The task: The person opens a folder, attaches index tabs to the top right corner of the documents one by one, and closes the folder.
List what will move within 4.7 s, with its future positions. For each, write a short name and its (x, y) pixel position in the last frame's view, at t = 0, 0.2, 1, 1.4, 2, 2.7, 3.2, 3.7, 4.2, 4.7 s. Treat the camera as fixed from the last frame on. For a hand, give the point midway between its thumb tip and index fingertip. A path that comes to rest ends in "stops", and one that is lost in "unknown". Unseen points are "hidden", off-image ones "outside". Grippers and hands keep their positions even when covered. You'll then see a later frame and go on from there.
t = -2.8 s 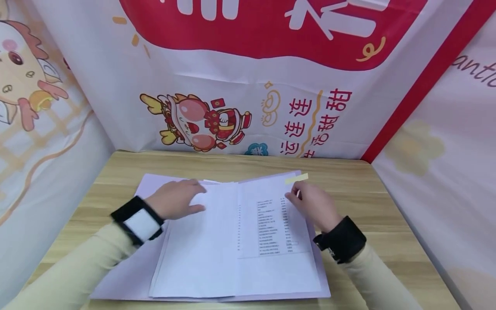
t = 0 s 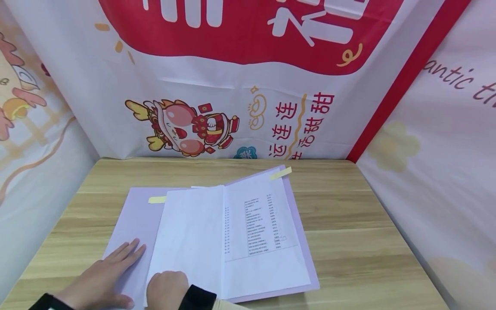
printed pages with yellow index tabs: (221, 241) (221, 241) (215, 229) (223, 224) (252, 232) (259, 240) stops
left hand: (138, 276) (138, 276) (139, 276) (138, 275) (139, 275) (139, 275) (139, 275) (140, 273) (143, 268) (149, 266)

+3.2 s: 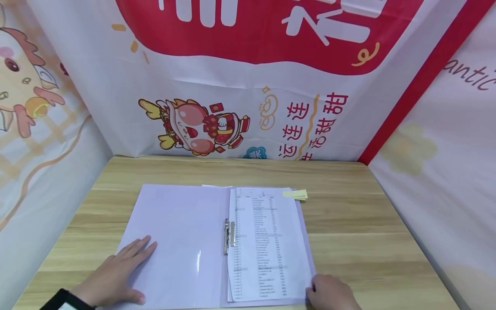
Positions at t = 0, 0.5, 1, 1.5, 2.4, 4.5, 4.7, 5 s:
light purple folder: (217, 245) (217, 244) (219, 241) (225, 239) (226, 237) hidden (227, 222) (226, 220)
left hand: (150, 272) (151, 270) (154, 265) (161, 264) (118, 206) unknown
right hand: (306, 293) (306, 294) (311, 286) (301, 254) (248, 215) (242, 213) (242, 215) (238, 219)

